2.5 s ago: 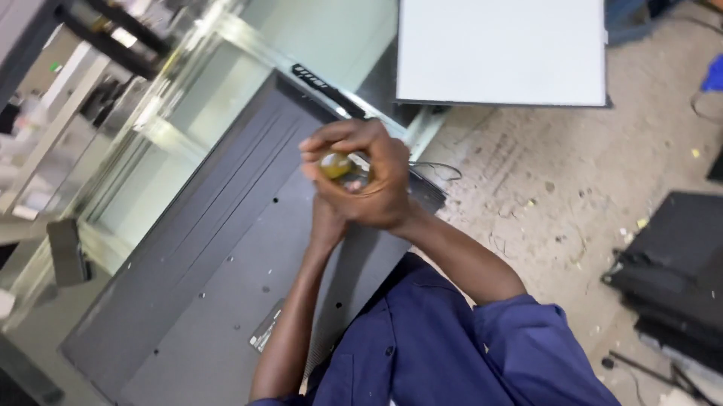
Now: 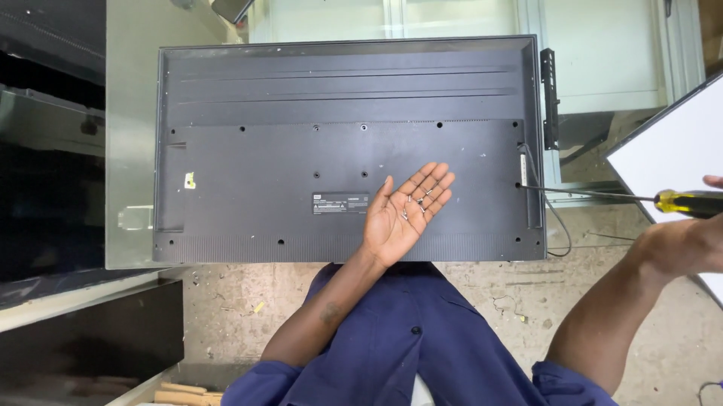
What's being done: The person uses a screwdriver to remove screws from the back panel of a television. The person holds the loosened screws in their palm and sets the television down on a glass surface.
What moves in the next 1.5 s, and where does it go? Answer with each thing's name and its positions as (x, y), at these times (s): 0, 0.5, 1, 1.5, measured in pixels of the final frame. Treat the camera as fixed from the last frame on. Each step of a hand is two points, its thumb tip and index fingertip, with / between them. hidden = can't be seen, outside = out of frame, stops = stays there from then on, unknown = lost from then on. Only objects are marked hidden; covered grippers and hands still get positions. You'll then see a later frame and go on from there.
handful of small screws: (415, 206) (329, 276) hidden hidden
left hand: (390, 175)/(433, 165) (325, 267)/(338, 231) (265, 346)/(280, 308) outside

